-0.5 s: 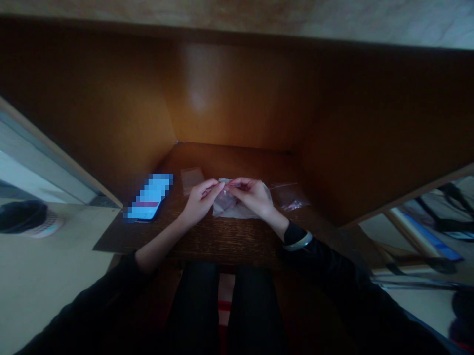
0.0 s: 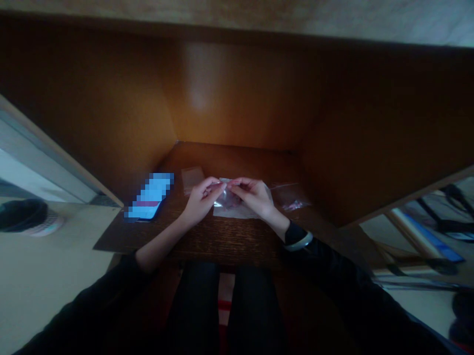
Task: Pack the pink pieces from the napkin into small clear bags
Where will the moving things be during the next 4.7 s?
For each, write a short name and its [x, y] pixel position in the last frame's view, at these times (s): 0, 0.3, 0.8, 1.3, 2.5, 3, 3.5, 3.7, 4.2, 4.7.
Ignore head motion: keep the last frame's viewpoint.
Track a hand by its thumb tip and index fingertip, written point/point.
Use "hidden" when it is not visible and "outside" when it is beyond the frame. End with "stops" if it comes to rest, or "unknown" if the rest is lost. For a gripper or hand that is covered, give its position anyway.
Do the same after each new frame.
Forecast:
small clear zip bag with pink pieces: [226, 197] [227, 196] [234, 197] [295, 193] [291, 198] stops
small clear zip bag: [193, 179] [193, 179] [193, 179] [193, 179] [193, 179] [195, 182] [195, 190] [219, 201] [224, 201] [225, 195]
left hand: [225, 187]/[224, 192] [223, 184]/[222, 189] [227, 184]/[232, 187] [283, 181]/[286, 174] [208, 191]/[200, 194] [206, 193]/[191, 201] [207, 178]/[199, 189] [225, 184]/[224, 195] [230, 193]/[230, 196] [230, 184]/[223, 193]
right hand: [227, 186]/[225, 186] [228, 184]/[225, 186] [241, 181]/[234, 183] [295, 172]/[289, 173] [237, 180]/[232, 178] [231, 183]/[225, 181] [226, 183]/[221, 189] [225, 182]/[223, 198] [224, 185]/[220, 200] [223, 186]/[222, 190]

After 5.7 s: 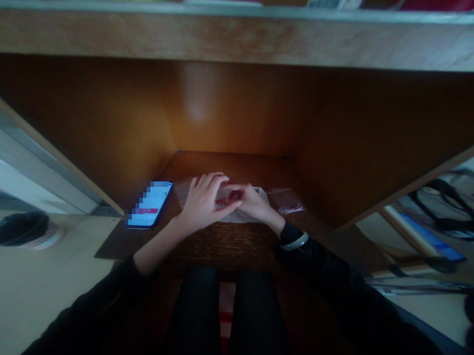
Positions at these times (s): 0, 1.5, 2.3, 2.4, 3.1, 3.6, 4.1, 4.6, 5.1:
small clear zip bag: [224, 196] [213, 191] stops
left hand: [237, 202]/[229, 185] [224, 192]/[221, 190] [222, 191]/[221, 190] [220, 189]/[220, 189] [216, 188]/[223, 188] [216, 188]/[222, 194] [216, 188]/[222, 190] [219, 189]/[225, 195] [215, 187]/[222, 190]
right hand: [222, 201]/[216, 193] [223, 206]/[222, 209] [231, 188]/[226, 188] [226, 201]/[223, 200] [232, 183]/[230, 182] [230, 187]/[228, 189] [225, 199]/[225, 202] [230, 179]/[224, 180] [228, 196]/[226, 196]

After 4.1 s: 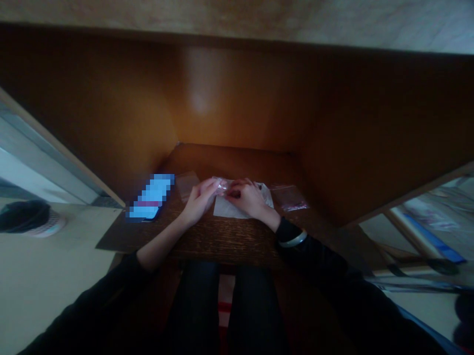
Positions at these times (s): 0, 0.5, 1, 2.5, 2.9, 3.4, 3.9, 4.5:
right hand: [227, 194]/[227, 197] [234, 174]/[227, 175] [230, 191]/[228, 191] [233, 193]/[234, 195] [237, 179]/[235, 180] [234, 181]/[232, 182] [233, 204]/[232, 203] [232, 178]/[230, 176]

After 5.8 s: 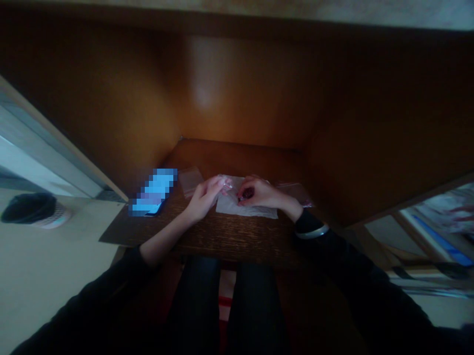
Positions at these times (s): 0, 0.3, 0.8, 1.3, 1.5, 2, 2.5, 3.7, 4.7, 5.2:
left hand: [225, 180]/[232, 183] [225, 180]/[231, 184] [225, 179]/[231, 191] [229, 184]/[231, 194] [232, 195]/[233, 188] [231, 190]/[233, 184] [230, 192]/[233, 183] [231, 192]/[233, 184] [227, 192]/[230, 187] [226, 193]/[229, 185]
right hand: [240, 204]/[239, 199] [239, 198]/[239, 195] [237, 187]/[232, 182] [226, 195]/[224, 197] [229, 192]/[228, 193] [232, 196]/[225, 190] [234, 190]/[236, 187] [239, 194]/[237, 192] [241, 192]/[241, 189] [241, 192]/[241, 190]

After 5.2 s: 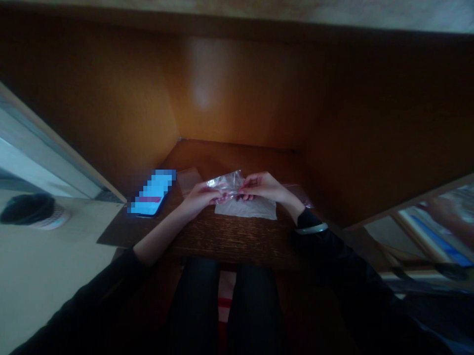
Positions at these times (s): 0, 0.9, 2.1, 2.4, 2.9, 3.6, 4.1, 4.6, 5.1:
small clear zip bag: [226, 185] [230, 187] [221, 179] [224, 183] [222, 182] [224, 181] [231, 198] stops
left hand: [225, 194]/[228, 186] [223, 188]/[224, 184] [214, 181]/[215, 180] [220, 182]/[219, 181] [220, 182]/[217, 180] [220, 183]/[221, 180] [227, 186]/[226, 186] [223, 183]/[222, 184] [226, 186]/[226, 188]
right hand: [240, 193]/[240, 191] [238, 197]/[234, 193] [237, 203]/[236, 199] [236, 203]/[235, 200] [245, 175]/[245, 173] [235, 181]/[233, 179] [233, 190]/[230, 182] [234, 183]/[236, 188] [234, 184]/[234, 187]

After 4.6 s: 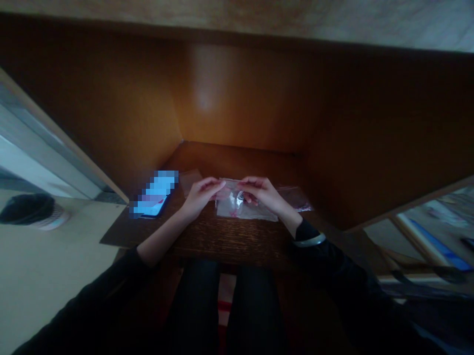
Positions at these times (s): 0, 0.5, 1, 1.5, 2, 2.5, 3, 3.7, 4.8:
small clear zip bag: [230, 199] [232, 200] [233, 202] [232, 202] [233, 203] [258, 211] [295, 200] stops
left hand: [225, 184]/[224, 186] [228, 188]/[227, 189] [229, 190]/[231, 193] [230, 192]/[232, 194] [232, 192]/[233, 200] [253, 196]/[250, 207] [279, 197]/[281, 189] [202, 193]/[201, 198] [204, 198]/[206, 197]
right hand: [236, 185]/[238, 190] [236, 186]/[235, 189] [233, 190]/[232, 192] [231, 191]/[232, 196] [229, 197]/[229, 203] [255, 200]/[272, 212] [296, 183]/[304, 191] [265, 178]/[264, 179] [230, 191]/[227, 195]

